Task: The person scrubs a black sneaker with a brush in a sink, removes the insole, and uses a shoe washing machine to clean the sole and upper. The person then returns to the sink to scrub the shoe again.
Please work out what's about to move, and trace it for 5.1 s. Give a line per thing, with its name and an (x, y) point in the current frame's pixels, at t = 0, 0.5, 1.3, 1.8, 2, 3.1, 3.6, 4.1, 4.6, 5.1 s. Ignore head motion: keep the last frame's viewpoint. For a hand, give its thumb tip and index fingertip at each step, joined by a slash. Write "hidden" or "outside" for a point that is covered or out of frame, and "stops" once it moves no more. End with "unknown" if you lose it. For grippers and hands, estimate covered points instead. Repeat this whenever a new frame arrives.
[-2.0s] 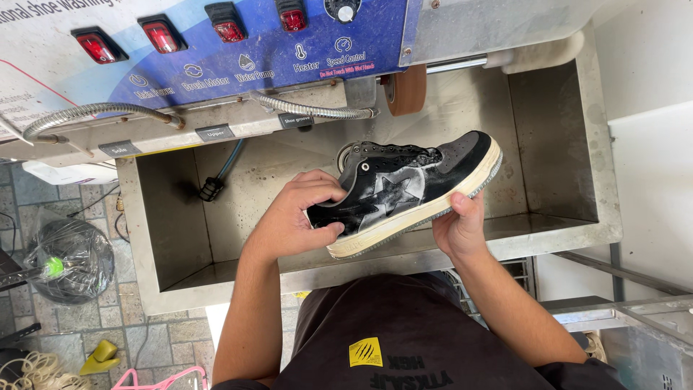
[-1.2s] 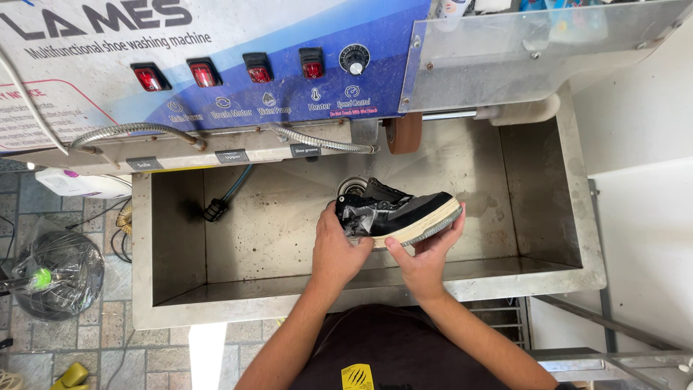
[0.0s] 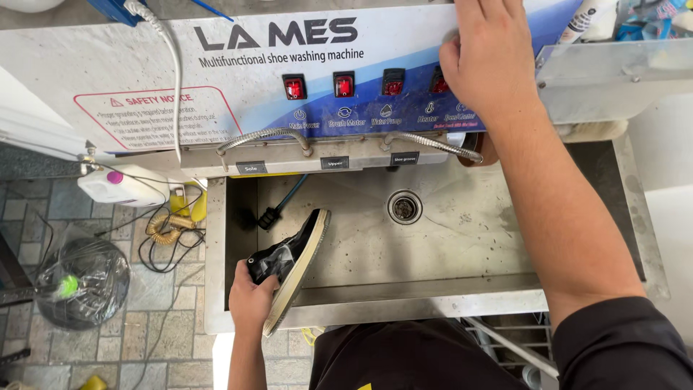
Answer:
black sneaker with cream sole: (290, 265) (274, 282) (245, 314) (236, 311) (238, 309) (238, 304) stops
thin metal pick: hidden hidden (269, 317) (256, 336) (253, 315) (252, 334) (248, 326) (248, 320) (246, 315) (243, 327)
left hand: (273, 280)/(259, 268) (255, 300)/(243, 288) (249, 337)/(223, 331) (268, 343)/(230, 326) (269, 340)/(233, 324) (272, 333)/(237, 319) stops
right hand: (466, 35)/(459, 3) (473, 25)/(461, 19) (275, 317)/(268, 314) (271, 335)/(255, 334) (271, 322)/(255, 322) (266, 329)/(254, 331) (265, 321)/(251, 322) (265, 319)/(248, 319) (262, 316)/(250, 317) (257, 328)/(244, 328)

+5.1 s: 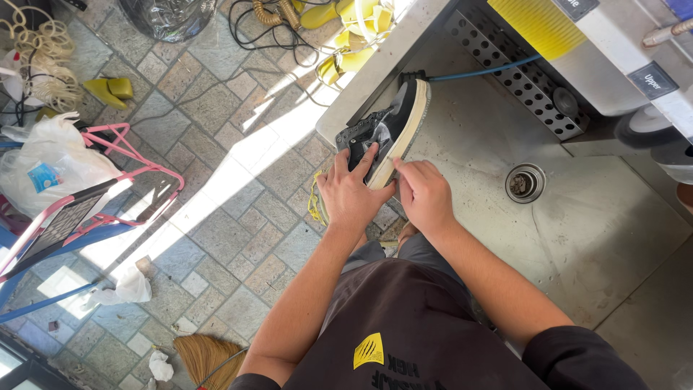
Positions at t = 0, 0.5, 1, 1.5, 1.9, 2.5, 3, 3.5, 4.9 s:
thin metal pick: (392, 159) (400, 147) (397, 153) (393, 161) (393, 155) (397, 148) (394, 152) (391, 156) (387, 166)

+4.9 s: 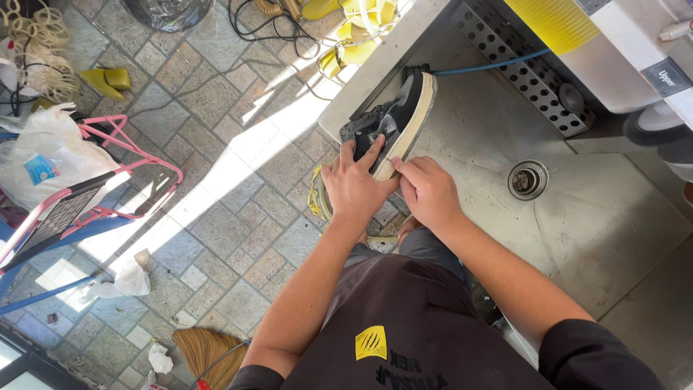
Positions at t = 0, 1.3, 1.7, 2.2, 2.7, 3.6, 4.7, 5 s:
black sneaker with cream sole: (394, 122) (413, 138) (445, 145) (458, 149) (452, 165) (490, 168) (417, 157) (429, 156)
thin metal pick: (391, 160) hidden (483, 166) (485, 171) (487, 176) (515, 178) hidden hidden
left hand: (397, 174)/(381, 136) (404, 195)/(394, 151) (423, 218)/(406, 165) (427, 213)/(418, 172) (426, 176)/(414, 178) (464, 187)/(459, 172) (406, 161)/(398, 152) (420, 162)/(409, 151)
right hand: (405, 172)/(396, 160) (419, 183)/(430, 156) (475, 172)/(480, 169) (455, 187)/(475, 164) (449, 191)/(470, 180) (488, 188)/(502, 181) outside (646, 168)/(656, 152)

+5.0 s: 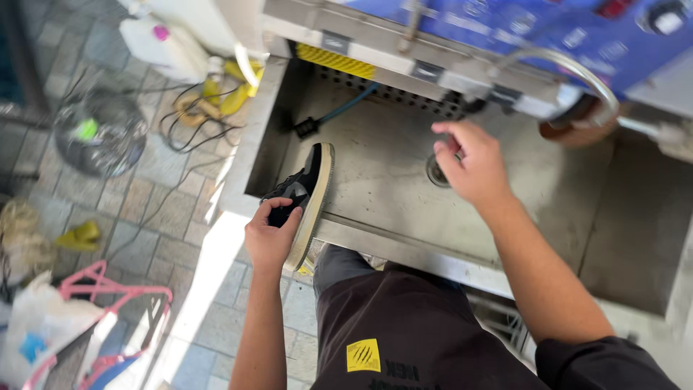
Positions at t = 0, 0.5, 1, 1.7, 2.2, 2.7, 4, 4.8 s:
black sneaker with cream sole: (303, 200) (418, 253) (475, 379) outside outside outside outside outside
thin metal pick: hidden (551, 368) outside outside hidden hidden hidden outside
left hand: (296, 209)/(285, 203) (404, 267)/(401, 251) (463, 382)/(466, 366) outside outside outside outside outside
right hand: (441, 143)/(439, 128) (554, 380)/(555, 373) outside outside outside outside outside outside

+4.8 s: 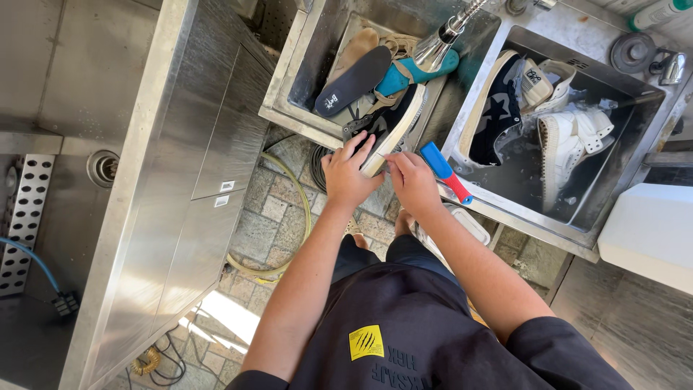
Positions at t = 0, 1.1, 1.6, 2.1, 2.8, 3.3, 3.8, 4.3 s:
right hand: (392, 165)/(388, 159) (402, 163)/(395, 155) (402, 167)/(405, 163) (391, 168)/(387, 163) (385, 175)/(381, 168) (388, 174)/(383, 165) (387, 174)/(383, 167) (392, 170)/(387, 163)

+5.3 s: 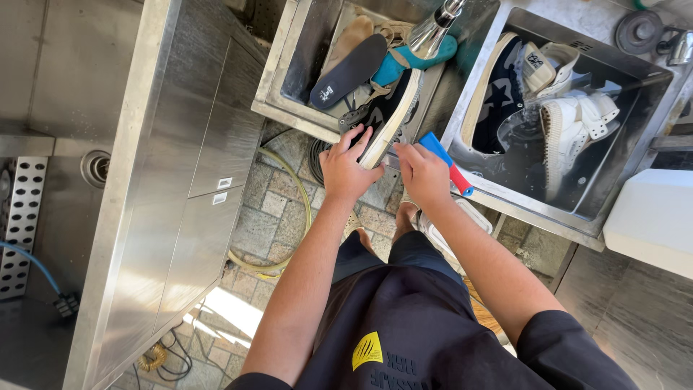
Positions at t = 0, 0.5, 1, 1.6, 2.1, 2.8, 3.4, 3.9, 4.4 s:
thin metal pick: (391, 153) (390, 152) (391, 155) (392, 155) (394, 156) (461, 164) (448, 124) hidden hidden
left hand: (381, 168)/(371, 129) (381, 168)/(372, 128) (381, 170)/(372, 131) (382, 167)/(373, 127) (383, 159)/(372, 130) (382, 151)/(375, 132) (390, 141)/(376, 128) (397, 132)/(379, 132) (397, 132)/(377, 133)
right hand: (401, 156)/(396, 148) (401, 156)/(396, 148) (403, 161)/(398, 152) (396, 172)/(388, 161) (404, 164)/(401, 158) (473, 160)/(474, 156) (449, 140)/(449, 134) (443, 114)/(446, 86) (404, 130)/(414, 74)

